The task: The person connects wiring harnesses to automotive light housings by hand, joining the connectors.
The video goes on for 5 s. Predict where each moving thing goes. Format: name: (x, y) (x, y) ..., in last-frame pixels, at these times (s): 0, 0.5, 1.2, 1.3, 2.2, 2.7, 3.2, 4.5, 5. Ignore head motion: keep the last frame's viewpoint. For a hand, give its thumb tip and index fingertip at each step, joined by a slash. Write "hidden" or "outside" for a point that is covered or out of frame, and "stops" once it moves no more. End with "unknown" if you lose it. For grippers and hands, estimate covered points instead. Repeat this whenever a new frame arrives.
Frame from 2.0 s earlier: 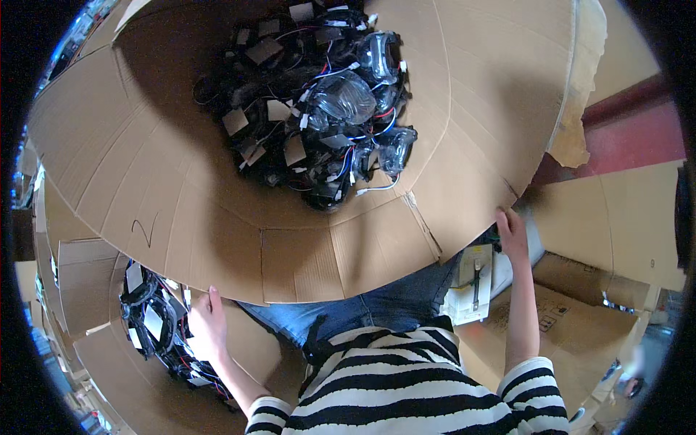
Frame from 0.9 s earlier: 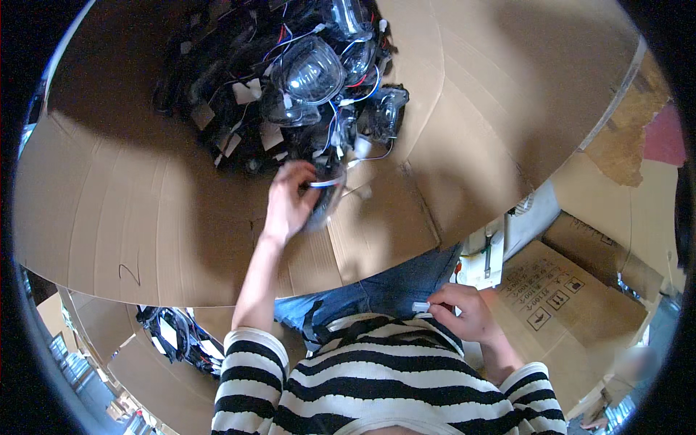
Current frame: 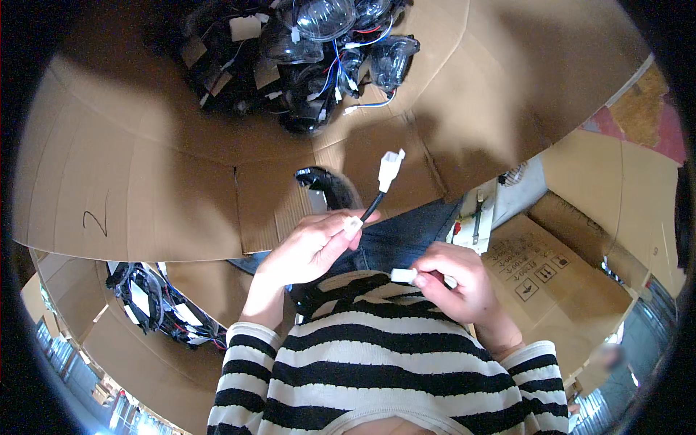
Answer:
white test power connector with cable: (403, 276) (376, 262) (326, 273) (328, 270) (356, 276) (352, 278) (380, 257) (370, 234) (367, 240)
black headlamp with clear lens and wires: (328, 190) (315, 185) (291, 217) (293, 213) (292, 214) (294, 214) (186, 348) hidden hidden
black headlamp with clear lens and wires: (304, 114) (304, 114) (304, 114) (304, 114) (304, 114) (304, 114) (304, 114) (306, 125) (289, 132)
left hand: (355, 239)/(373, 216) (317, 240)/(318, 218) (305, 280)/(304, 252) (309, 279)/(310, 248) (302, 291)/(309, 291) (308, 293)/(316, 295) outside/(111, 414) (272, 111)/(274, 114) (262, 141)/(269, 144)
right hand: (416, 277)/(417, 272) (389, 265)/(392, 260) (338, 274)/(344, 272) (339, 273)/(346, 269) (368, 271)/(370, 269) (364, 276)/(371, 271) (394, 255)/(395, 251) (385, 232)/(384, 232) (382, 237)/(380, 234)

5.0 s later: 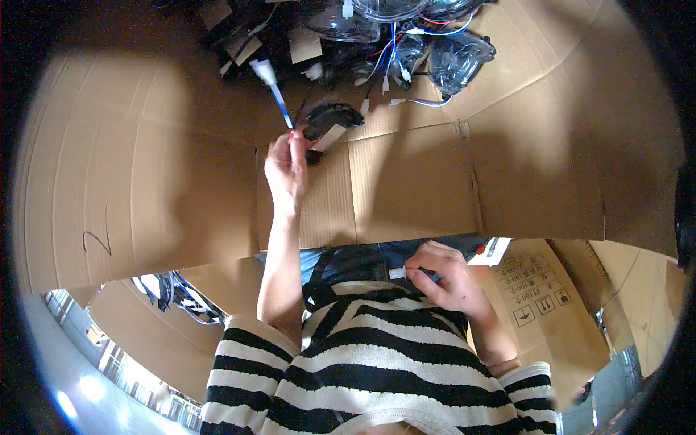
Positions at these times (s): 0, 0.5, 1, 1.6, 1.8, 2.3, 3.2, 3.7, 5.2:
white test power connector with cable: (397, 273) (397, 296) (422, 300) (438, 314) (412, 316) (407, 308) (398, 294) (391, 296) (393, 280)
black headlamp with clear lens and wires: (329, 128) (346, 187) (327, 214) (381, 181) (343, 194) (348, 203) (347, 205) (347, 199) (138, 306)
left hand: (295, 132)/(303, 134) (307, 210)/(313, 211) (281, 243)/(296, 220) (318, 203)/(334, 179) (340, 251)/(343, 234) (349, 267)/(357, 245) (345, 280)/(352, 274) (344, 275)/(349, 271) (128, 306)/(115, 301)
right hand: (413, 274)/(411, 270) (410, 297)/(410, 293) (434, 303)/(433, 301) (450, 317)/(450, 316) (424, 319)/(426, 317) unknown

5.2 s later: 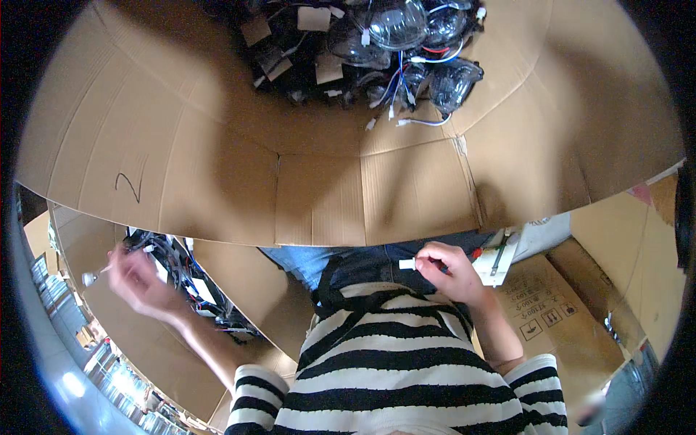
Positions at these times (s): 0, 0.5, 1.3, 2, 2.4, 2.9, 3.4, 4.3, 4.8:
white test power connector with cable: (407, 264) (420, 252) (421, 252) (398, 297) (364, 290) (362, 290) (369, 270) (384, 270) (415, 265)
black headlamp with clear lens and wires: (258, 33) (274, 28) (369, 97) (344, 215) (344, 230) (345, 231) (346, 225) (342, 208) (238, 300)
left hand: (134, 257)/(121, 247) (284, 26)/(279, 24) (337, 87)/(338, 90) (331, 259)/(336, 242) (335, 309)/(337, 313) (339, 292)/(346, 314) (340, 269)/(369, 268) (345, 281)/(358, 272) (110, 364)/(99, 340)
right hand: (417, 264)/(418, 265) (432, 252)/(430, 255) (433, 253)/(432, 256) (411, 300)/(413, 297) (376, 289)/(380, 288) (374, 287)/(379, 285) (383, 271)/(384, 269) (394, 270)/(400, 268) (426, 266)/(427, 265)

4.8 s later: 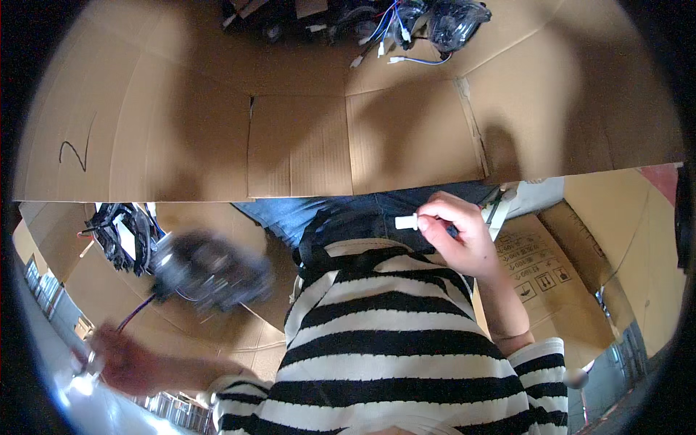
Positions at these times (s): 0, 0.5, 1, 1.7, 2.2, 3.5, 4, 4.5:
large cardboard box marked 2: (337, 63) (337, 63) (337, 63) outside outside hidden hidden hidden
white test power connector with cable: (406, 222) (383, 235) (548, 208) hidden hidden hidden hidden hidden
black headlamp with clear lens and wires: (212, 272) (103, 193) stops
left hand: (96, 373)/(80, 351) (88, 283)/(75, 274) (165, 180)/(182, 174) (215, 175)/(229, 179) (179, 164)/(175, 182) unknown
right hand: (420, 223)/(420, 222) (399, 234)/(399, 232) (549, 210)/(545, 206) (526, 155)/(521, 156) (561, 121)/(563, 130) outside unknown

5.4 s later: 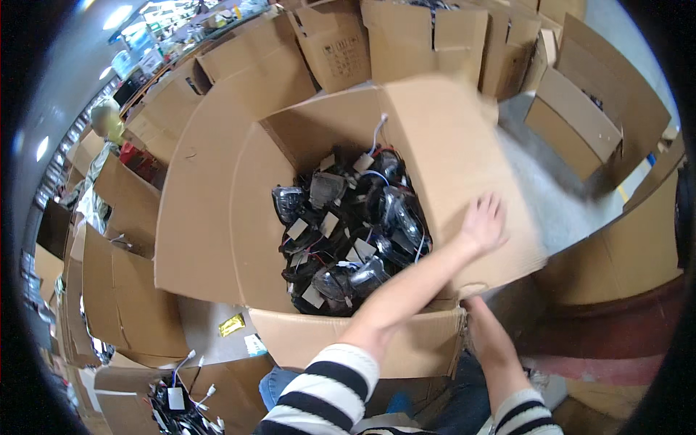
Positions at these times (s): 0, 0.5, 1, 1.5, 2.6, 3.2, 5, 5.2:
large cardboard box marked 2: (348, 228) (343, 222) (343, 222) (347, 229) (337, 252) stops
left hand: (489, 235)/(480, 204) (389, 352)/(394, 346) (203, 225)/(215, 216) (264, 229)/(278, 216) unknown
right hand: (449, 281)/(439, 279) (493, 329)/(486, 329) (276, 250)/(278, 234) (249, 199)/(251, 183) (312, 403)/(317, 399) (362, 417)/(364, 415) unknown

